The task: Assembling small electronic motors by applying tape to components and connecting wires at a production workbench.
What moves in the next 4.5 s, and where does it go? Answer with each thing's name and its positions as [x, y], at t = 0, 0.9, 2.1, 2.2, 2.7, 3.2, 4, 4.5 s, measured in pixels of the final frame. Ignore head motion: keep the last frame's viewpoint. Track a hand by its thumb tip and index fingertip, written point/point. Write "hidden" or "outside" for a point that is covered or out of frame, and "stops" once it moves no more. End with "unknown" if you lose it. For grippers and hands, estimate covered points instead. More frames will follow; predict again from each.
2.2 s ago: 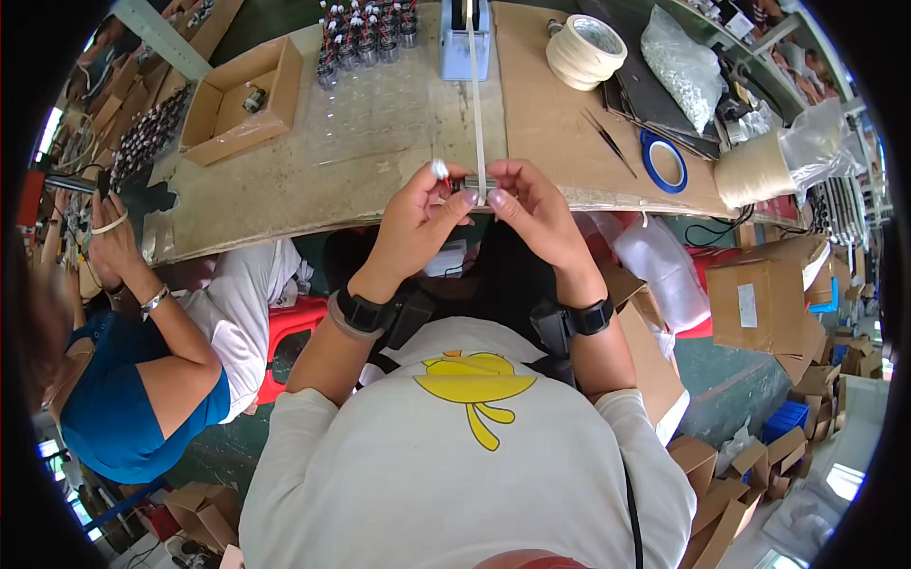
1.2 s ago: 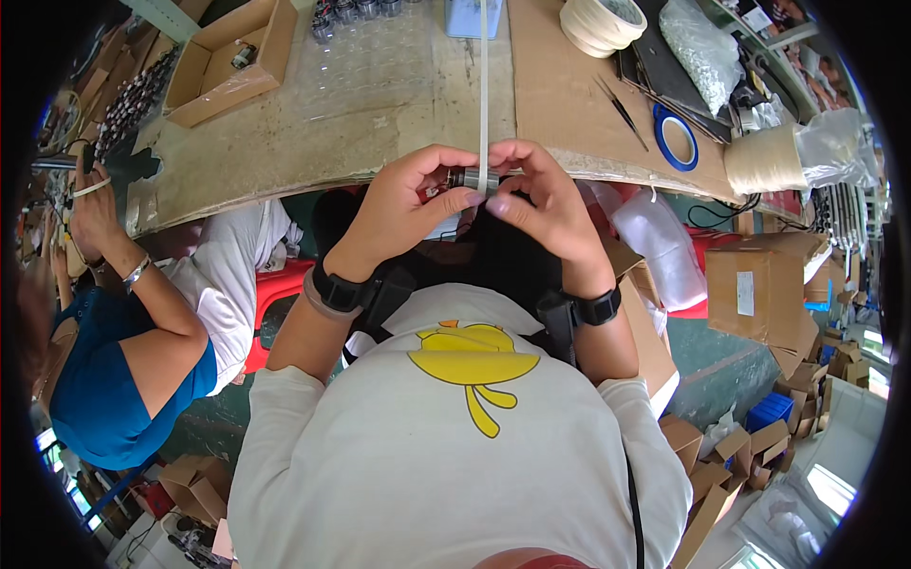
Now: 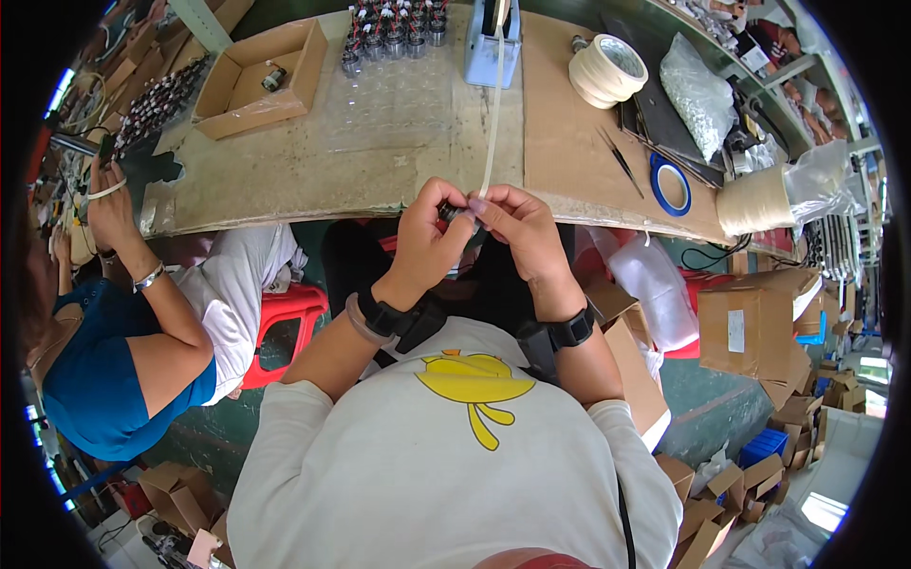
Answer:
small metal motor with red wire: [454, 212] [295, 105] [271, 86] stops
small metal motor with red wire: [352, 64] [352, 64] hidden hidden [351, 49] [438, 114] [489, 171] [491, 151]
left hand: [465, 216]/[460, 205] [287, 102]/[297, 95] [363, 61]/[344, 58] [362, 60]/[344, 57] [356, 46]/[339, 46] [412, 108]/[427, 102] [481, 174]/[491, 156] [489, 152]/[486, 135]
right hand: [481, 204]/[475, 200] [497, 208]/[489, 206] [490, 215]/[482, 212] [490, 215]/[482, 211] [489, 213]/[484, 206] [498, 213]/[494, 208] [491, 205]/[483, 199] [500, 207]/[487, 202]

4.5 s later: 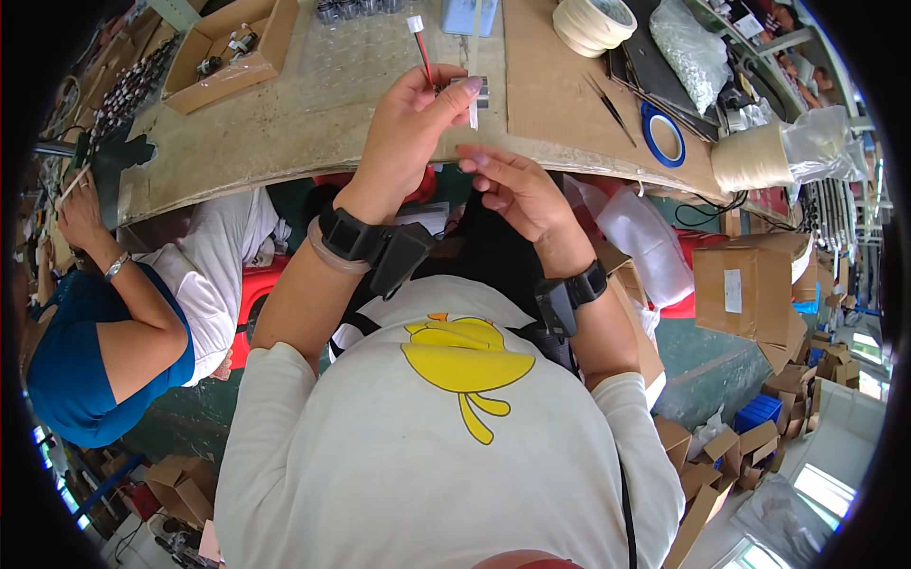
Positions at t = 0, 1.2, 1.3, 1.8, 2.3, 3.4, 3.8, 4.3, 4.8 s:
small metal motor with red wire: [471, 92] [476, 118] [477, 121] [483, 138] [488, 127] [477, 168] [476, 157] [469, 133] [477, 111]
narrow white tape strip: [474, 57] [479, 61] [482, 56] [487, 61] [490, 48] [489, 79] [481, 74] [483, 68] [487, 60]
left hand: [468, 91]/[466, 76] [479, 100]/[476, 110] [477, 99]/[474, 113] [480, 140]/[474, 120] [484, 122]/[476, 97] [482, 188]/[478, 150] [457, 143]/[467, 150] [468, 145]/[466, 115] [470, 131]/[469, 102]
right hand: [483, 151]/[469, 147] [483, 138]/[490, 98] [483, 143]/[489, 104] [488, 161]/[502, 120] [476, 68]/[468, 58] [506, 168]/[493, 154] [493, 169]/[485, 143] [498, 136]/[488, 124] [506, 117]/[498, 101]

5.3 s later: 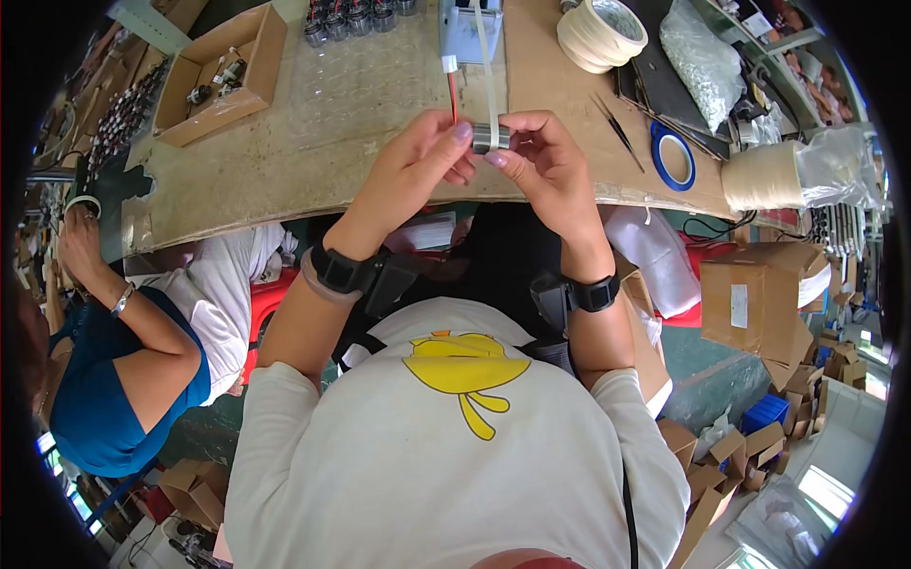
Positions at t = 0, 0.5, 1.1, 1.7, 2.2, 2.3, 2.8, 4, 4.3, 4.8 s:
small metal motor with red wire: [488, 138] [477, 115] [469, 101] [462, 102] [474, 103] [467, 106] [197, 88] hidden hidden hidden
small metal motor with red wire: [360, 23] [360, 23] [360, 23] [360, 23] [360, 23] [360, 23] [360, 23] [374, 7] [448, 88] [485, 151]
narrow white tape strip: [487, 71] [481, 57] [474, 50] [478, 37] [486, 27] [485, 27] [486, 44] [485, 28] outside [481, 90]
left hand: [472, 147]/[469, 135] [462, 123]/[466, 94] [464, 104]/[471, 86] [464, 107]/[463, 95] [462, 86]/[468, 94] [453, 86]/[461, 94] [192, 92]/[191, 85] outside/[359, 5] [415, 79]/[437, 74] [469, 148]/[474, 132]
right hand: [500, 154]/[504, 124] [495, 131]/[495, 106] [495, 84]/[484, 75] [474, 88]/[471, 73] [488, 71]/[488, 57] [488, 74]/[486, 62] [497, 99]/[495, 89] [496, 60]/[515, 35] outside [490, 191]/[516, 142]

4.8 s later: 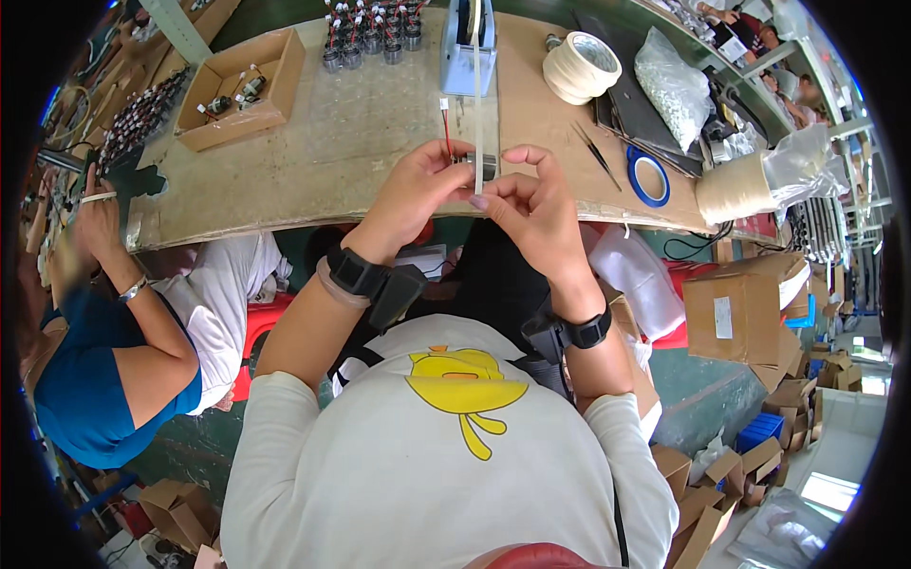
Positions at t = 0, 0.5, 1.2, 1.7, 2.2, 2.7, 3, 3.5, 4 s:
small metal motor with red wire: [480, 166] [472, 176] [474, 185] [474, 181] [465, 183] [468, 187] [472, 186] [472, 180] [470, 179]
left hand: [467, 164]/[470, 152] [463, 174]/[468, 162] [464, 186]/[468, 173] [469, 187]/[467, 164] [461, 188]/[463, 168] [462, 195]/[466, 172] [465, 198]/[468, 169] [470, 192]/[466, 166] [467, 181]/[462, 162]
right hand: [484, 199]/[506, 158] [483, 209]/[504, 171] [486, 211]/[506, 178] [485, 215]/[498, 185] [494, 207]/[506, 176] [489, 208]/[502, 181] [488, 214]/[502, 186] [498, 202]/[502, 193] [507, 197]/[513, 185]

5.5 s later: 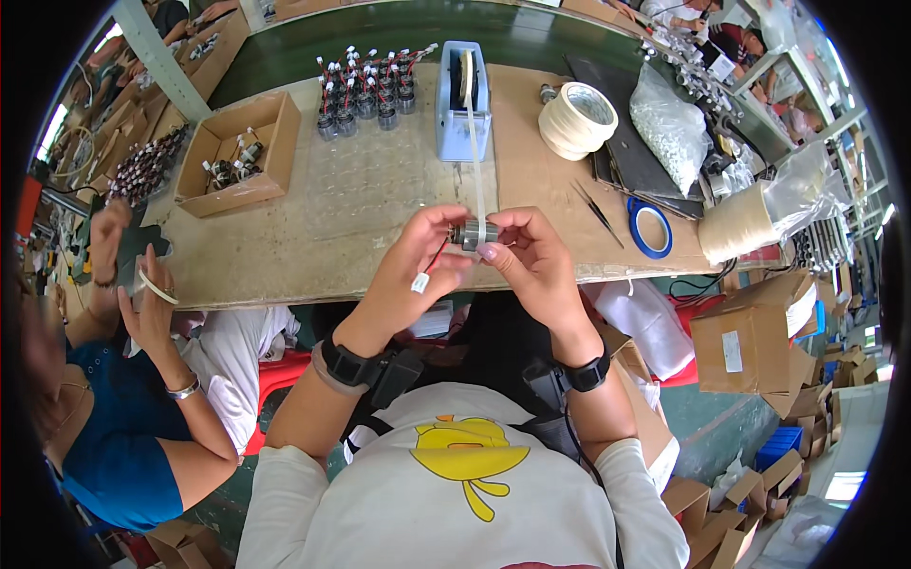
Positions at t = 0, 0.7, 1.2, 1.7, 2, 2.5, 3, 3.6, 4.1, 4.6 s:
small metal motor with red wire: [477, 235] [498, 268] [487, 300] [481, 291] [474, 286] [474, 316] [468, 295] [451, 290] [439, 277] [447, 276]
narrow white tape strip: [474, 159] [488, 185] [482, 202] [474, 196] [473, 198] [473, 235] [475, 238] [483, 238] [464, 183] [470, 181]
left hand: [467, 260]/[465, 218] [482, 273]/[479, 241] [464, 304]/[453, 269] [467, 292]/[470, 279] [469, 313]/[467, 279] [457, 331]/[467, 299] [465, 314]/[465, 282] [455, 304]/[450, 281] [451, 285]/[444, 265] [456, 273]/[456, 269]
right hand: [486, 253]/[491, 223] [504, 277]/[514, 242] [495, 317]/[505, 274] [486, 312]/[506, 260] [485, 320]/[494, 275] [484, 340]/[496, 290] [488, 310]/[485, 278] [499, 272]/[481, 265] [467, 266]/[462, 255] [469, 266]/[469, 254]

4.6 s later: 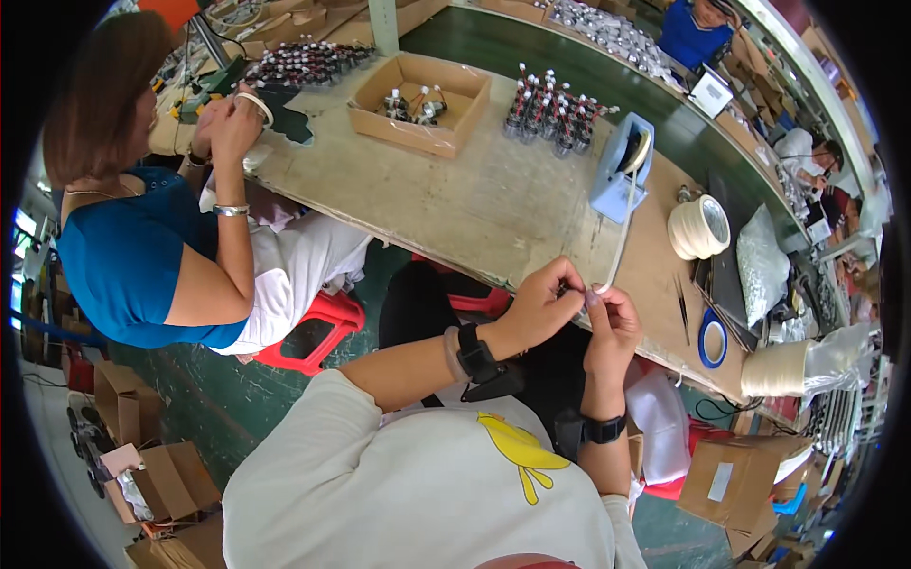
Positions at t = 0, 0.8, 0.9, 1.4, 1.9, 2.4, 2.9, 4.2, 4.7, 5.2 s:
small metal motor with red wire: [564, 147] [564, 147] [564, 147] [587, 164] [616, 187] [593, 301] [593, 302] [586, 314] [586, 310] [587, 303]
narrow white tape strip: [625, 230] [604, 242] [609, 244] [605, 244] [665, 238] [613, 282] [610, 281] [612, 278] [612, 265] [613, 264]
left hand: [576, 294]/[578, 291] [457, 99]/[446, 89] [482, 105]/[472, 93] [567, 141]/[549, 129] [610, 179]/[606, 169] [590, 303]/[591, 284] [590, 313]/[595, 289] [583, 319]/[589, 302] [585, 318]/[592, 297] [591, 312]/[593, 287]
right hand: [591, 293]/[597, 284] [570, 324]/[566, 317] [575, 325]/[571, 319] [572, 327]/[568, 320] [643, 294]/[641, 280] [594, 331]/[590, 319] [585, 333]/[583, 324] [599, 338]/[588, 333] [588, 338]/[580, 330] [595, 340]/[579, 335]

